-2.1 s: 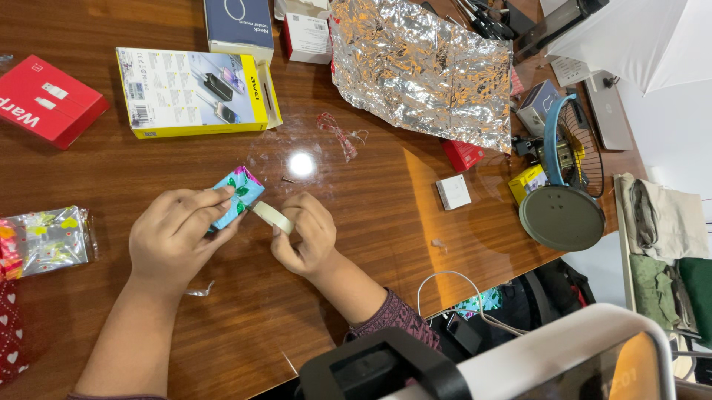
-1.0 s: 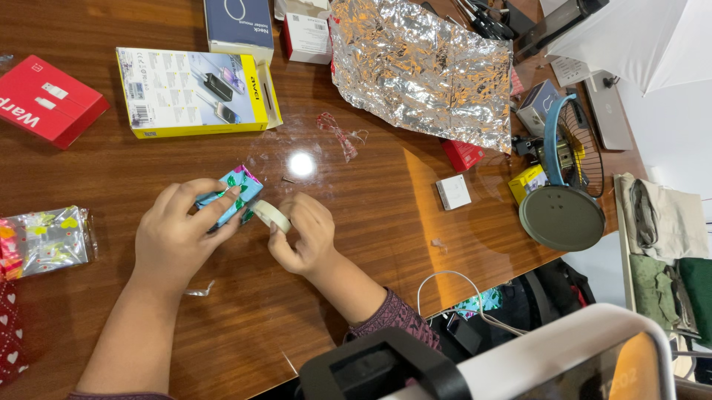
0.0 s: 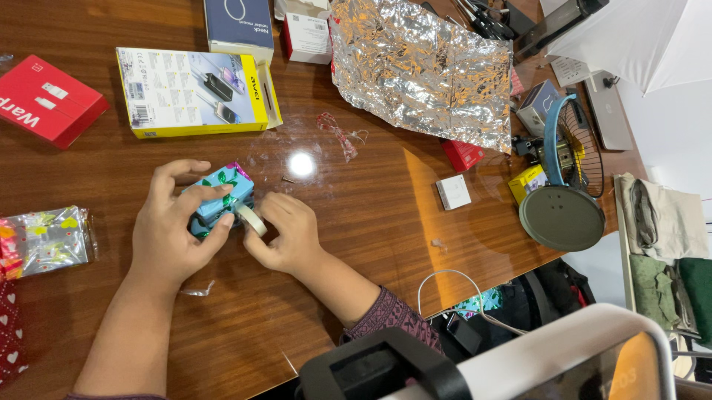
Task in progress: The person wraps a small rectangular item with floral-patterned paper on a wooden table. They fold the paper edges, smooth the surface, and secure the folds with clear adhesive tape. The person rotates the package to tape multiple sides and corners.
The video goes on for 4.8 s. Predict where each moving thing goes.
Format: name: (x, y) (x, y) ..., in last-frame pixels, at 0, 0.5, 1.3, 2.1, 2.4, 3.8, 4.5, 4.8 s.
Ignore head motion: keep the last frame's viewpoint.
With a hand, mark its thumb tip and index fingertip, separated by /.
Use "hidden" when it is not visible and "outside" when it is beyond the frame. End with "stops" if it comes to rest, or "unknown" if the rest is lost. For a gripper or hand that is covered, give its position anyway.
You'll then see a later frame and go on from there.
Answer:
box wrapped in blue floral paper: (222, 196) (225, 197) (224, 196) (238, 196) (239, 188) (240, 186) (240, 190) (240, 197)
roll of clear tape: (251, 219) (247, 224) (236, 220) (245, 229) (241, 219) (234, 228) (175, 211) (173, 211)
left hand: (230, 213)/(223, 193) (239, 207)/(226, 195) (237, 217)/(227, 191) (243, 210)/(237, 170) (257, 222)/(212, 192) (251, 222)/(230, 224) (206, 227)/(178, 196) (244, 245)/(243, 184)
right hand: (252, 228)/(262, 221) (252, 235)/(275, 229) (289, 178)/(291, 173) (259, 220)/(257, 212) (261, 211)/(260, 204) (248, 212)/(245, 208) (277, 202)/(282, 196) (276, 213)/(279, 204)

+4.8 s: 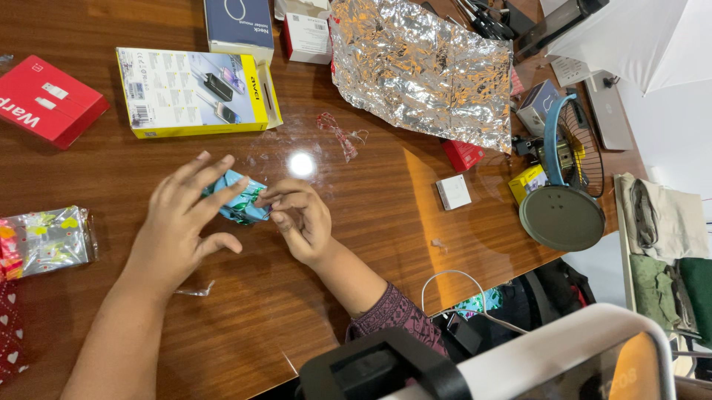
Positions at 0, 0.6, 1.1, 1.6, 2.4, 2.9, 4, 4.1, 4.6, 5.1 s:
box wrapped in blue floral paper: (239, 198) (240, 200) (206, 180) (189, 172) (152, 165) (199, 165) (129, 179) (130, 179) (262, 236) (242, 231)
small thin metal blade: hidden hidden hidden hidden (277, 201) (277, 201) (198, 209) (200, 209) (203, 209) hidden
crumpled scrap of clear tape: hidden hidden hidden (280, 175) (288, 184) (279, 168) (281, 158) stops
left hand: (243, 246)/(241, 185) (240, 220)/(247, 193) (200, 194)/(161, 146) (150, 194)/(137, 161) (114, 178)/(90, 158) (183, 203)/(132, 162) (109, 235)/(69, 196) (116, 235)/(73, 199) (247, 263)/(220, 218) (218, 248)/(223, 223)
right hand: (275, 214)/(278, 205) (283, 172)/(287, 168) (275, 184)/(274, 175) (273, 184)/(277, 162) (296, 173)/(303, 169) (276, 176)/(284, 170) (209, 214)/(200, 200) (213, 209)/(207, 197) (267, 263)/(308, 208) (260, 265)/(280, 241)

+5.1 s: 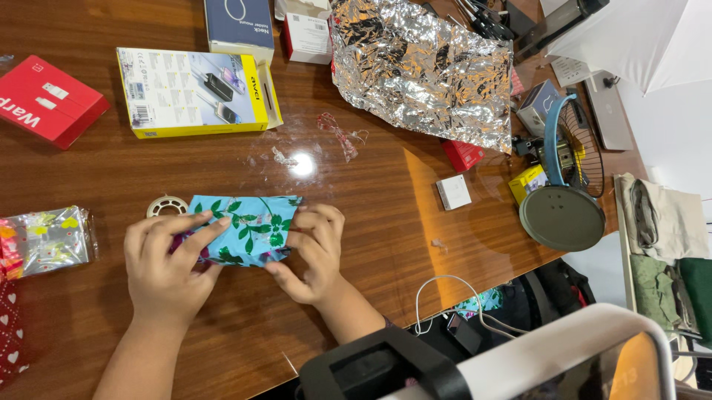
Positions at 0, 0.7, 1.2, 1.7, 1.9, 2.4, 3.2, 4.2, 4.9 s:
box wrapped in blue floral paper: (243, 230) (244, 230) (245, 229) (218, 213) (224, 217) (237, 208) (238, 207) (237, 211) (233, 216)
left hand: (219, 247)/(223, 222) (223, 246)/(209, 216) (242, 261)/(232, 201) (232, 251)/(194, 192) (241, 256)/(195, 202) (217, 240)/(193, 208) (227, 237)/(217, 212) (228, 233)/(204, 223) (222, 231)/(214, 224)
right hand: (260, 265)/(281, 241) (285, 268)/(298, 253) (296, 249)/(279, 232) (295, 240)/(319, 228) (243, 257)/(273, 226) (253, 241)/(280, 208) (256, 230)/(260, 207) (259, 222)/(265, 220) (254, 228)/(260, 222)

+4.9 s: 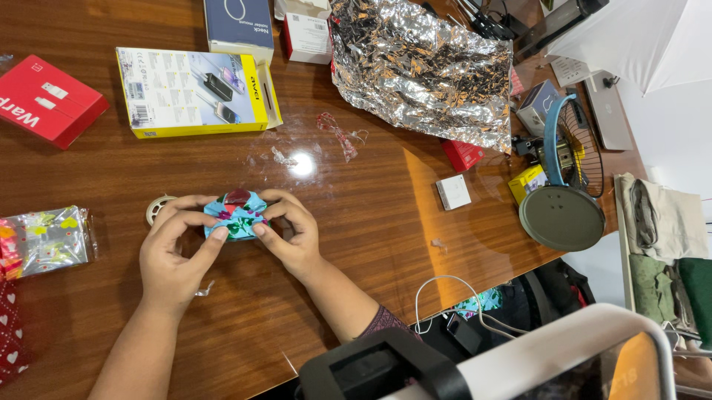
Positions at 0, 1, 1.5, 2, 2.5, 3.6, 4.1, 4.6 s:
box wrapped in blue floral paper: (236, 216) (236, 219) (236, 222) (237, 225) (236, 231) (239, 230) (244, 217) (260, 191)
left hand: (225, 231)/(217, 224) (224, 232)/(221, 211) (223, 234)/(220, 213) (229, 238)/(212, 199) (230, 238)/(224, 220) (226, 261)/(221, 236) (206, 246)/(206, 222) (194, 224)/(137, 205)
right hand: (256, 228)/(262, 221) (254, 229)/(258, 207) (255, 231)/(253, 213) (255, 231)/(255, 196) (249, 233)/(245, 220) (247, 252)/(247, 237) (249, 236)/(250, 224) (258, 210)/(264, 201)

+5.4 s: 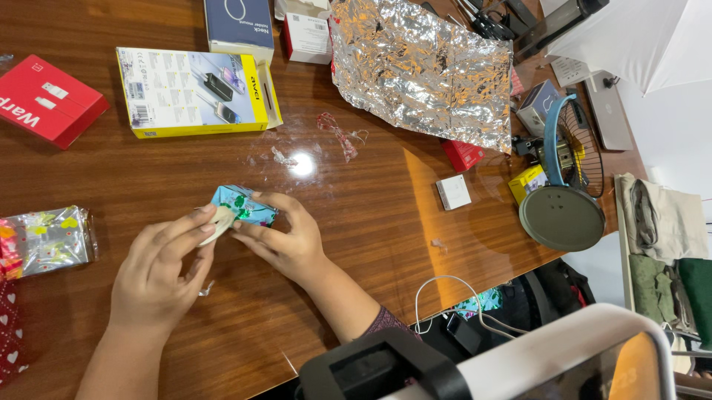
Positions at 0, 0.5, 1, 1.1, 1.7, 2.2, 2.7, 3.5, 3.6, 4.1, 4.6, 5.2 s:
roll of clear tape: (217, 226) (224, 230) (222, 231) (222, 231) (220, 234) (230, 226) (231, 227) (218, 234) (218, 234) (219, 236) (177, 232) (177, 218)
left hand: (211, 238)/(205, 225) (214, 242)/(224, 220) (217, 245)/(223, 221) (215, 246)/(224, 221) (214, 251)/(223, 226) (218, 245)/(227, 227) (220, 249)/(229, 226) (218, 248)/(213, 238) (217, 248)/(210, 239) (220, 248)/(213, 239) (197, 250)/(156, 218) (216, 242)/(186, 211)
right hand: (236, 235)/(238, 224) (233, 234)/(244, 227) (229, 236)/(249, 231) (228, 235)/(249, 232) (230, 237)/(245, 231) (230, 240)/(254, 238) (231, 240)/(247, 235) (229, 241)/(246, 220) (230, 240)/(244, 219) (232, 237)/(245, 215) (233, 239)/(250, 217) (242, 237)/(277, 209)

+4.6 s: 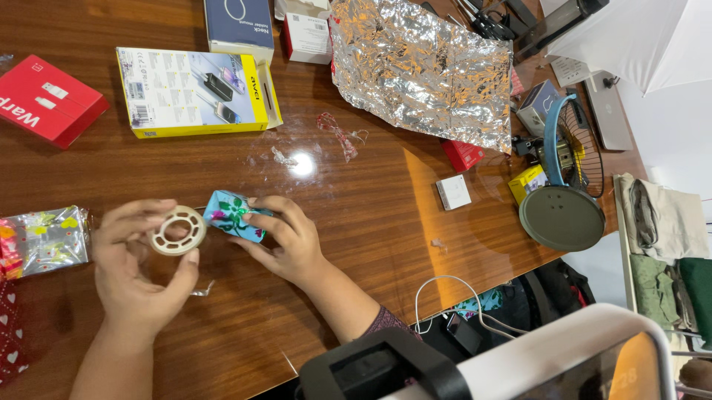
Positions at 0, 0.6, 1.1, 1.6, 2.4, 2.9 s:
box wrapped in blue floral paper: (236, 214) (238, 215) (234, 208) (235, 216) (236, 222) (238, 229)
left hand: (197, 250)/(155, 217) (216, 241)/(186, 210) (218, 237)/(205, 217) (221, 232)/(213, 228) (222, 231)/(199, 208) (220, 237)/(222, 223)
right hand: (233, 238)/(250, 216) (242, 237)/(277, 208) (244, 235)/(259, 211) (252, 228)/(258, 222) (256, 222)/(265, 197) (258, 229)/(247, 219)

